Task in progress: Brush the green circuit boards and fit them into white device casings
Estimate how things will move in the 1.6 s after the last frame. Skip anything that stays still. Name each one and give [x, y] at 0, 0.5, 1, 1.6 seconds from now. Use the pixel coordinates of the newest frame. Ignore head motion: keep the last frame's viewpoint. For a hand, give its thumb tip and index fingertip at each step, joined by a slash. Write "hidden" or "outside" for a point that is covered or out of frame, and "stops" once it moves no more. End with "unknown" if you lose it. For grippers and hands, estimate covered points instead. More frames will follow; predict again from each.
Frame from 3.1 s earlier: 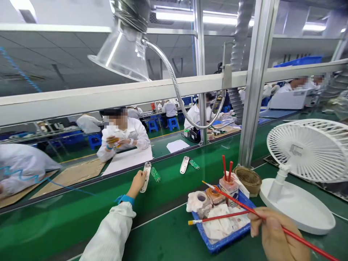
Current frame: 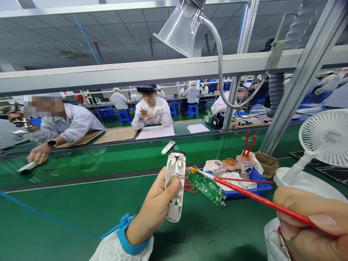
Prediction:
white device casing: [175, 187] [173, 186] [169, 178] [181, 185]
green circuit board: [206, 186] [205, 185] [192, 170] [206, 186]
left hand: [179, 178]/[183, 168] [177, 173]/[180, 168] [173, 162]/[175, 165] [187, 173]/[191, 176]

